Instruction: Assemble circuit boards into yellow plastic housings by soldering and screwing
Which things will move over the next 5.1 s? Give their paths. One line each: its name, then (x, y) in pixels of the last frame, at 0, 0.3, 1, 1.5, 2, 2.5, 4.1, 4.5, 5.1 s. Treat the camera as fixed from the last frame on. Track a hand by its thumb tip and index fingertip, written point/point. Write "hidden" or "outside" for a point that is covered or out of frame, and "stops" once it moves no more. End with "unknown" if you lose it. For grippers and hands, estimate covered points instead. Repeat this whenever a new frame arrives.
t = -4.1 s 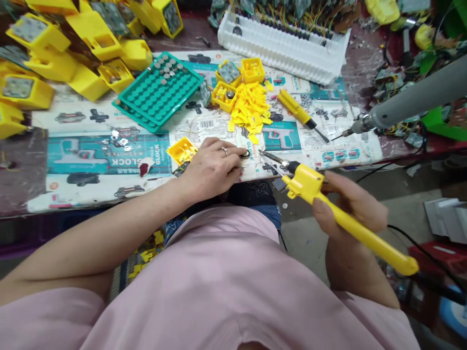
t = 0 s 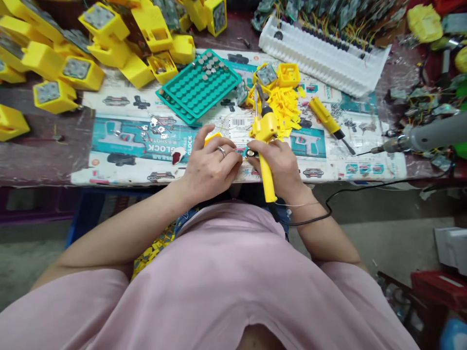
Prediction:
yellow soldering iron: (264, 156) (315, 178) (307, 206) (303, 219) (313, 222) (305, 218) (325, 216) stops
left hand: (236, 162)/(238, 166) (242, 158)/(240, 164) (247, 159)/(242, 164) stops
right hand: (251, 158)/(249, 147) (287, 191)/(294, 160) unknown

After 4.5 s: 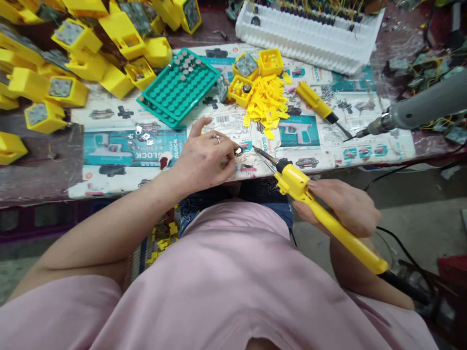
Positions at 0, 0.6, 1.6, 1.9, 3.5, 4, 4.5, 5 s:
yellow soldering iron: (314, 206) (312, 207) (299, 207) (296, 208) hidden (381, 105) (370, 112) (370, 112)
left hand: (233, 157)/(230, 162) (232, 157)/(230, 163) (238, 156)/(233, 160) (239, 156)/(232, 161) (204, 141)/(208, 138) (200, 165)/(200, 147) (214, 161)/(210, 129) (205, 161)/(224, 129)
right hand: (293, 202)/(302, 188) (290, 202)/(300, 191) (282, 200)/(291, 200) (278, 202)/(285, 199) unknown

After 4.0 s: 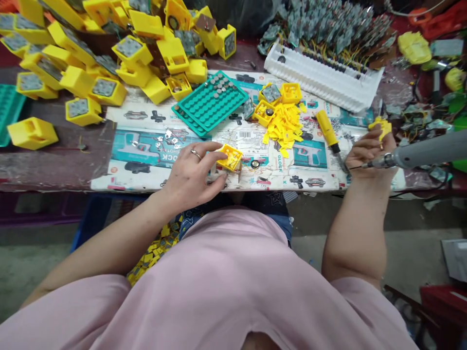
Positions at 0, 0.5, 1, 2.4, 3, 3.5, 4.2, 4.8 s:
yellow plastic housing: (230, 158) (231, 159) (235, 163) (244, 174) (245, 174) (244, 173) (244, 172) (242, 170)
small round buzzer: (255, 163) (255, 163) hidden (248, 167) (249, 167) (249, 167) (246, 167) (245, 168)
left hand: (222, 173)/(224, 156) (234, 170)/(233, 141) (227, 170)/(250, 144) (238, 181)/(245, 145) (238, 182)/(246, 145) (238, 182)/(246, 145) (220, 179)/(218, 152) (222, 190)/(219, 177)

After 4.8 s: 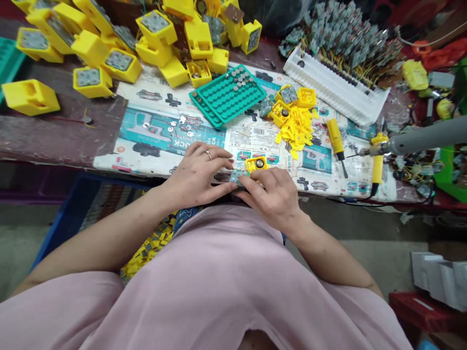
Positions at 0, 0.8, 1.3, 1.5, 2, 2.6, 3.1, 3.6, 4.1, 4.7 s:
yellow plastic housing: (256, 165) (246, 166) (248, 163) (249, 163) (248, 162) (246, 160) (246, 163) stops
small circuit board: (239, 177) (266, 169) (263, 171) (261, 173) (261, 169) (248, 163) (249, 167) (252, 161) (254, 160) (250, 159)
left hand: (234, 183)/(231, 170) (239, 176)/(258, 147) (245, 175)/(255, 161) (245, 176)/(256, 164) (244, 177)/(250, 168) (244, 175)/(244, 168) stops
right hand: (241, 188)/(244, 180) (277, 172)/(268, 175) (274, 176)/(264, 181) (272, 177)/(262, 182) (268, 168)/(262, 166) (257, 170)/(248, 167) (252, 177)/(248, 168) (240, 153)/(254, 154) (258, 168)/(251, 155) (255, 169)/(250, 163)

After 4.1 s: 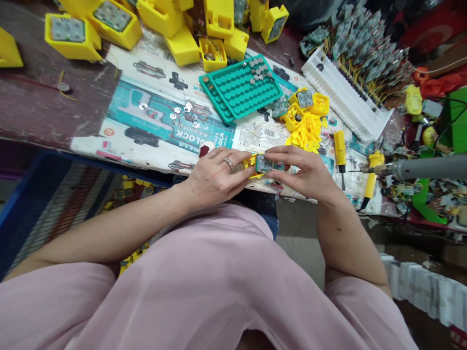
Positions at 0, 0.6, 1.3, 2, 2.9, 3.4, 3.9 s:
left hand: (249, 178)/(255, 169) (248, 179)/(254, 169) (247, 180)/(251, 164) (247, 179)/(252, 169) (253, 179)/(249, 169) (254, 176)/(246, 169) (251, 175)/(243, 170)
right hand: (266, 173)/(261, 158) (263, 173)/(258, 166) (264, 174)/(256, 170) (265, 175)/(255, 170) (260, 172)/(261, 174) (285, 174)/(277, 168) unknown

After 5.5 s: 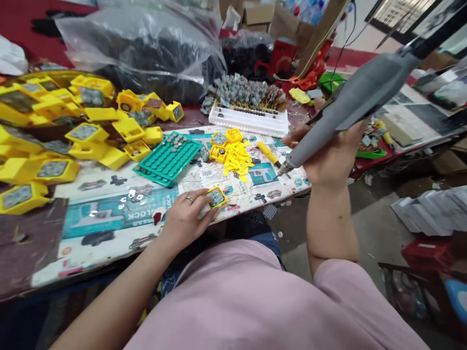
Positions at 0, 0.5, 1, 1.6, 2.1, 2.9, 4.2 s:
grey electric screwdriver: (347, 107) (359, 108) (317, 103) (298, 100) (290, 150) (280, 158) (286, 147)
left hand: (213, 207)/(211, 202) (213, 208)/(211, 202) (213, 209)/(211, 202) (213, 209)/(211, 204) (216, 198)/(212, 189) (216, 201)/(214, 202) (212, 208)/(216, 199)
right hand: (356, 123)/(310, 112) (370, 114)/(313, 109) (292, 118)/(272, 105) (262, 109)/(261, 106) (255, 109)/(238, 128) (250, 144)/(207, 158) (254, 131)/(230, 132)

